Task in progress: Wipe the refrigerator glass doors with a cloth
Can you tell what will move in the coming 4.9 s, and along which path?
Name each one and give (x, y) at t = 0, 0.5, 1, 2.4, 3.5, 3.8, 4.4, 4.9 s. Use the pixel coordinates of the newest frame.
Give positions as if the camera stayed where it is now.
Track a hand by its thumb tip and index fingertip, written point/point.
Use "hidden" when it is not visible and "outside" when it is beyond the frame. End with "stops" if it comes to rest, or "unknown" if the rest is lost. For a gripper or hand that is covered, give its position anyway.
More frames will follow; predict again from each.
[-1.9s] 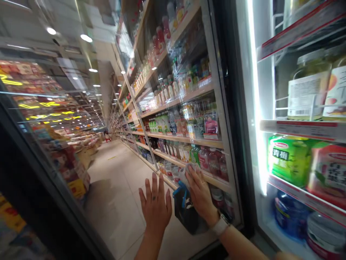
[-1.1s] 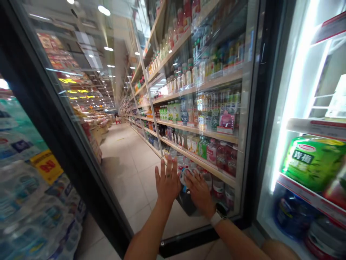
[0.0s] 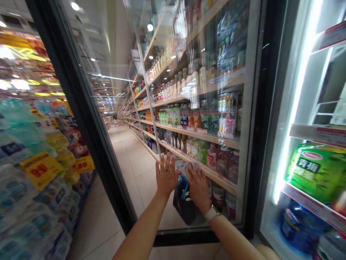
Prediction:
white wiping cloth: (189, 170) (185, 178) (191, 173) (194, 175) (187, 178) (233, 164) (182, 180) (229, 170)
black-framed glass refrigerator door: (173, 108) (166, 113) (167, 112) (171, 112) stops
left hand: (176, 168)/(174, 157) (176, 182)/(175, 172) stops
right hand: (193, 180)/(185, 168) (194, 187)/(181, 177) (193, 184)/(188, 172) (196, 186)/(192, 174) (193, 189)/(186, 176) (226, 167)/(236, 155) (191, 190)/(179, 180) (224, 176)/(232, 164)

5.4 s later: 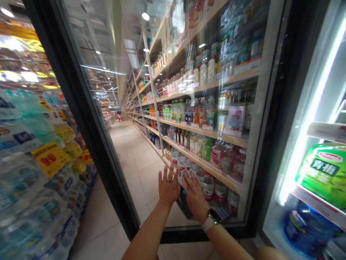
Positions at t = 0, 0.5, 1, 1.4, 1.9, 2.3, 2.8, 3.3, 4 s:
white wiping cloth: (185, 178) (246, 168) (189, 172) (219, 166) (210, 165) (190, 170) (237, 166) (183, 175) (231, 163)
right hand: (191, 189)/(181, 177) (236, 174)/(247, 162) (192, 182)/(186, 170) (217, 177)/(214, 164) (206, 175)/(210, 162) (195, 181)/(186, 169) (229, 173)/(240, 161) (188, 186)/(180, 176) (223, 174)/(230, 161)

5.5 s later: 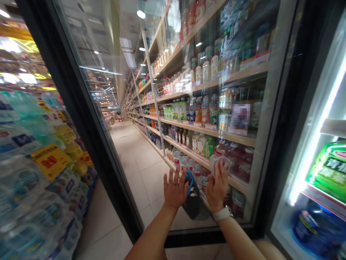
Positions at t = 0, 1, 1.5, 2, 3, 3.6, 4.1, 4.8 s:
white wiping cloth: (219, 165) (214, 170) (220, 165) (196, 195) (249, 145) (196, 187) (228, 150) (194, 194)
black-framed glass refrigerator door: (176, 107) (180, 108) (180, 108) (179, 109) (182, 109) stops
right hand: (213, 175)/(216, 162) (217, 181)/(210, 169) (217, 179)/(216, 165) (202, 204)/(190, 199) (239, 155)/(247, 140) (203, 197)/(192, 192) (227, 165)/(224, 151) (199, 202)/(190, 199)

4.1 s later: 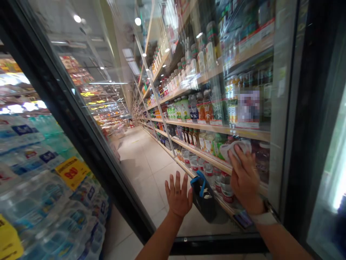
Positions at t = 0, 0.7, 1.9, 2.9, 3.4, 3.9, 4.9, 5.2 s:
white wiping cloth: (235, 151) (202, 201) (202, 198) (210, 170) (201, 195) (242, 152) (201, 190) (249, 151)
right hand: (235, 168)/(229, 153) (209, 211)/(198, 208) (209, 208)/(198, 204) (216, 182)/(206, 172) (208, 206)/(196, 201) (241, 168)/(238, 152) (210, 199)/(198, 195) (244, 167)/(241, 151)

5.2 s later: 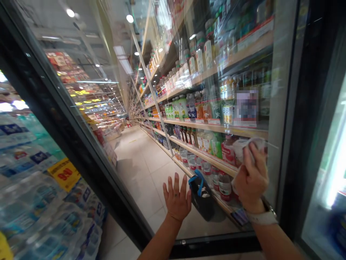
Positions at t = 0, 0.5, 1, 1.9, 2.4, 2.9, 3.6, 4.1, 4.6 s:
white wiping cloth: (248, 149) (205, 174) (201, 197) (202, 176) (201, 200) (235, 152) (202, 192) (203, 179) (223, 158)
right hand: (244, 166)/(240, 149) (212, 187)/(199, 178) (205, 208)/(195, 204) (209, 189)/(197, 180) (206, 211)/(196, 207) (236, 168)/(229, 153) (210, 203)/(197, 198) (213, 190)/(200, 184) (220, 174)/(216, 162)

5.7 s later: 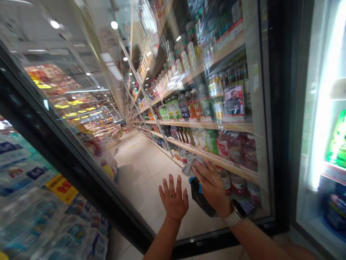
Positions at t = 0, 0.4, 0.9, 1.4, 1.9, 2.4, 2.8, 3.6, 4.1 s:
white wiping cloth: (194, 166) (198, 164) (198, 203) (193, 174) (202, 163) (203, 200) (196, 183) (196, 181) (201, 196)
right hand: (204, 177)/(191, 168) (205, 177)/(194, 168) (205, 214)/(196, 210) (204, 183)/(191, 177) (207, 176)/(197, 167) (213, 210)/(201, 206) (206, 191)/(194, 187) (207, 192)/(194, 186) (208, 204)/(198, 201)

